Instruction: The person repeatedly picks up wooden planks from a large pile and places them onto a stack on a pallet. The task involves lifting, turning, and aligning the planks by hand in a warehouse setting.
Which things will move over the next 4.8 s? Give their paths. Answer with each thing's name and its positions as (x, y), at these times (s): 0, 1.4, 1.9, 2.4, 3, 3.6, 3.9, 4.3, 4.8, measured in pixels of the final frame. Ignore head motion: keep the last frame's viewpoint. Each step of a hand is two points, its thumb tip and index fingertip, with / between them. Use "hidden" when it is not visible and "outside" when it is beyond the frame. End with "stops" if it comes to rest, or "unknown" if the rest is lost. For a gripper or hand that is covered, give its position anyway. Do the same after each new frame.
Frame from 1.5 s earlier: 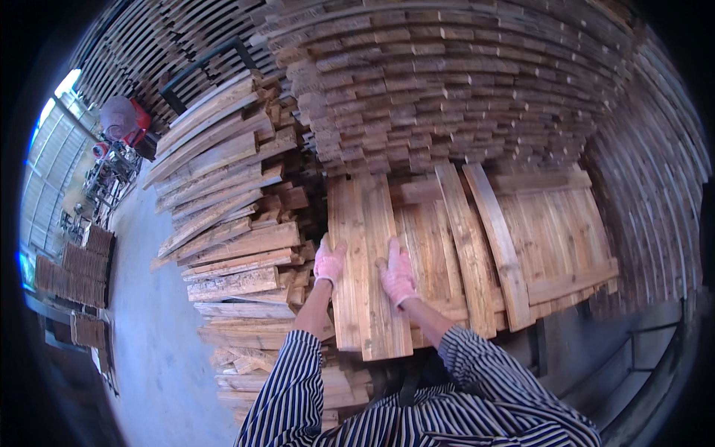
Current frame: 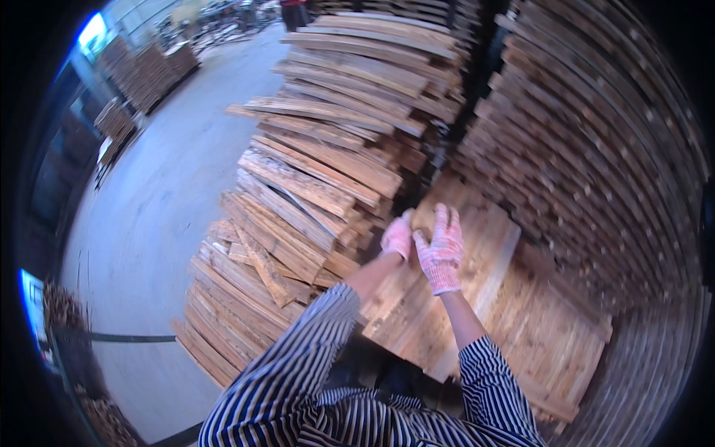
pair of wide wooden planks: (411, 251) (422, 236) stops
thick bundle of wooden planks: (307, 179) (290, 201) (277, 270) (301, 214) (522, 230) (524, 320) (489, 304) (483, 303) (493, 308)
left hand: (423, 228)/(413, 214) (288, 213)/(303, 219) (274, 287)/(291, 286) (276, 254)/(303, 234) (441, 272)/(457, 233) (502, 282)/(509, 284) (474, 272)/(477, 279) (467, 267)/(470, 277) (490, 281)/(488, 287)
right hand: (421, 234)/(446, 207) (325, 228)/(355, 196) (312, 279)/(315, 276) (318, 299)/(355, 240) (483, 306)/(499, 253) (566, 355)/(569, 352) (560, 356)/(584, 348) (500, 299)/(517, 295) (508, 318)/(532, 313)

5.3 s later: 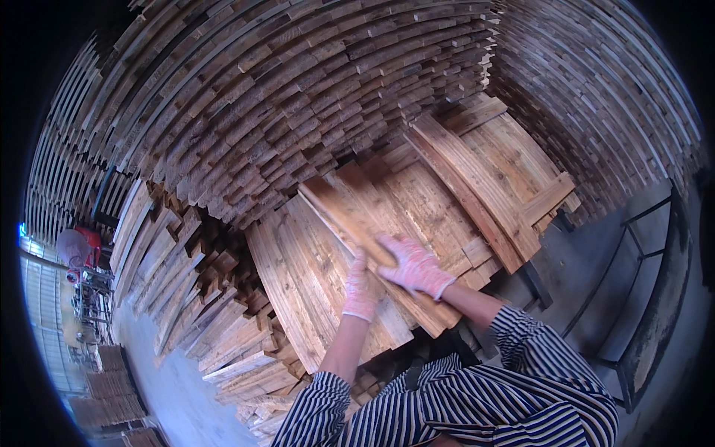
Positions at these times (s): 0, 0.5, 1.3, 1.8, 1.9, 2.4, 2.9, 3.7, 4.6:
thick bundle of wooden planks: (374, 255) (346, 270) (449, 207) (379, 238) (379, 239) (379, 236) (425, 207) (388, 237) (435, 346)
small bunch of brown planks: (478, 188) (463, 184) (496, 175) (493, 172) (493, 172) (501, 169) (473, 187) hidden hidden
left hand: (347, 250)/(368, 243) (343, 255)/(345, 255) (461, 188)/(412, 185) (378, 217)/(361, 211) (377, 216)/(368, 211) (373, 214)/(370, 214) (407, 182)/(407, 190) (401, 242)/(375, 218) (287, 391)/(279, 385)
right hand: (377, 271)/(381, 234) (436, 210)/(444, 176) (486, 178)/(488, 153) (415, 213)/(422, 195) (436, 191)/(447, 176) (473, 163)/(481, 143) (429, 206)/(431, 180) (421, 219)/(411, 211) (447, 331)/(440, 324)

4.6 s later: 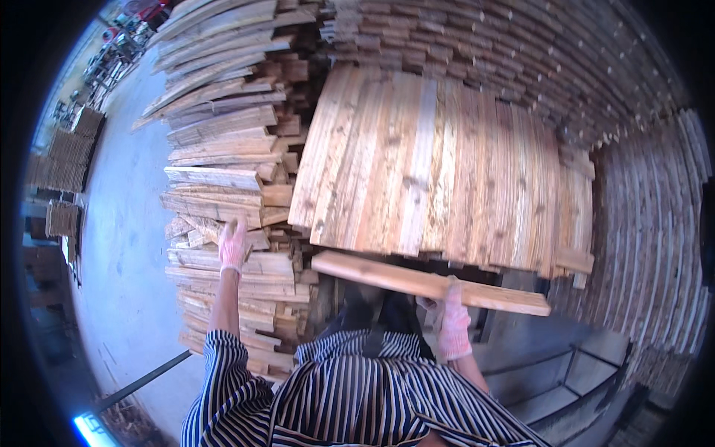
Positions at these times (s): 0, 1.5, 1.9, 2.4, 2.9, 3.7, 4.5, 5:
long pale wooden plank: hidden (235, 286) (232, 326) (230, 323) (193, 222) stops
bundle of light wooden planks: hidden (194, 368) (194, 368) (194, 368) (194, 368) (196, 354) (158, 319) (472, 217)
left hand: (244, 228)/(241, 217) (281, 295)/(285, 293) (260, 347)/(268, 336) (255, 327)/(256, 326) (247, 328)/(259, 324) (262, 327)/(268, 326) (190, 296)/(206, 261) (398, 156)/(418, 158)
right hand: (456, 279)/(445, 271) (280, 295)/(268, 267) (250, 280)/(259, 271) (224, 335)/(232, 322) (196, 249)/(182, 231) (248, 336)/(250, 311) (258, 341)/(247, 258) (466, 210)/(478, 180)

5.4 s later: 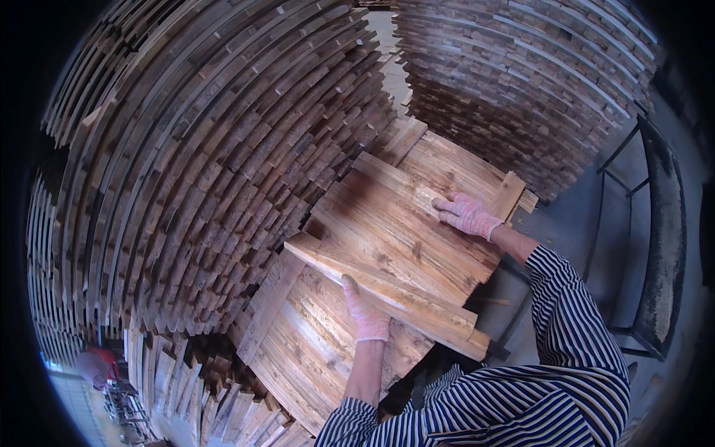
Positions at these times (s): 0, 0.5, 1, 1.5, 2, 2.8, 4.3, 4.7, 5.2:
bundle of light wooden planks: (385, 296) (428, 225) (423, 153) (419, 222) hidden hidden hidden hidden hidden
left hand: (342, 279)/(359, 264) (382, 212)/(401, 214) (424, 188)/(404, 187) (443, 234)/(410, 203) (400, 436)/(408, 431) (370, 445)/(385, 446) outside outside outside
right hand: (441, 217)/(436, 204) (437, 196)/(435, 172) (425, 199)/(428, 173) (446, 167)/(446, 151) (360, 316)/(343, 295) outside outside outside outside

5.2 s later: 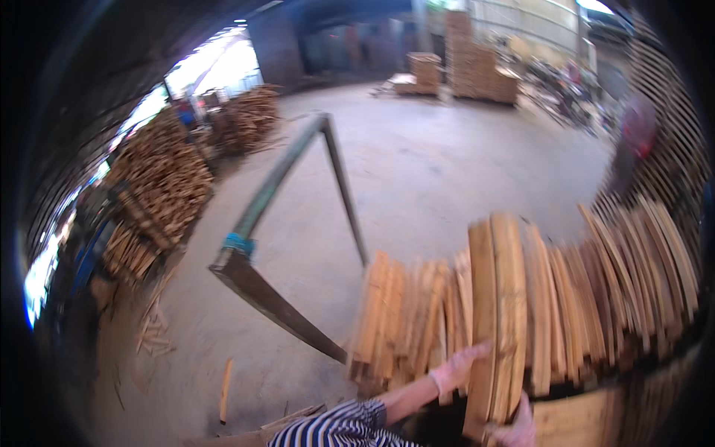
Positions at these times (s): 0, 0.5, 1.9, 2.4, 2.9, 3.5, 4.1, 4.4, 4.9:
bundle of narrow wooden planks: (495, 324) (649, 384) outside outside outside outside outside outside outside
grained wooden slat: hidden hidden hidden hidden hidden hidden (537, 446) outside outside
left hand: (477, 350)/(490, 350) (610, 432)/(632, 394) unknown
right hand: (488, 427)/(514, 388) (599, 431)/(641, 411) unknown

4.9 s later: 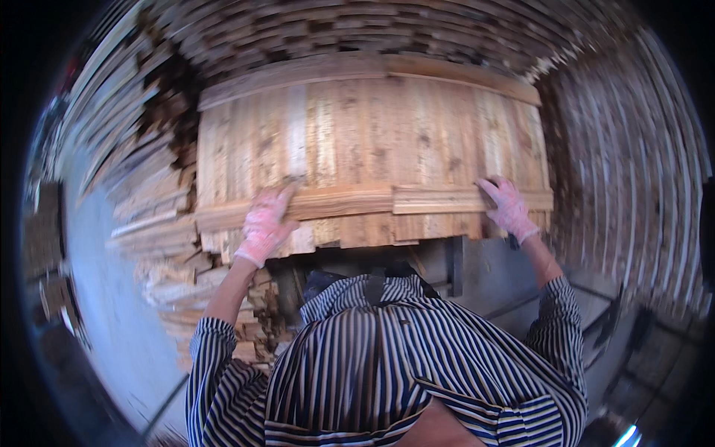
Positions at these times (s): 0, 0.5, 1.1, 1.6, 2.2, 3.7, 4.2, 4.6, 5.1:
bundle of narrow wooden planks: (475, 200) (448, 193) (488, 185) (488, 185) (488, 185) (488, 185) hidden hidden hidden
grained wooden slat: (296, 206) (264, 210) stops
narrow pale wooden planks: hidden (177, 306) (185, 300) (188, 320) (197, 322) (324, 109) (212, 201) (185, 252) (232, 275)
left hand: (294, 223)/(293, 185) (296, 232)/(255, 225) (225, 273)/(234, 270) (262, 332)/(240, 318) (188, 294)/(195, 274) (352, 131)/(366, 128) (330, 147)/(335, 142) (291, 198)/(291, 174) (181, 224)/(179, 241)
right hand: (495, 209)/(484, 181) (409, 223)/(389, 192) (303, 312)/(283, 291) (216, 336)/(202, 299) (231, 331)/(207, 310) (382, 230)/(405, 137) (366, 216)/(366, 144) (302, 226)/(282, 164) (391, 253)/(408, 191)

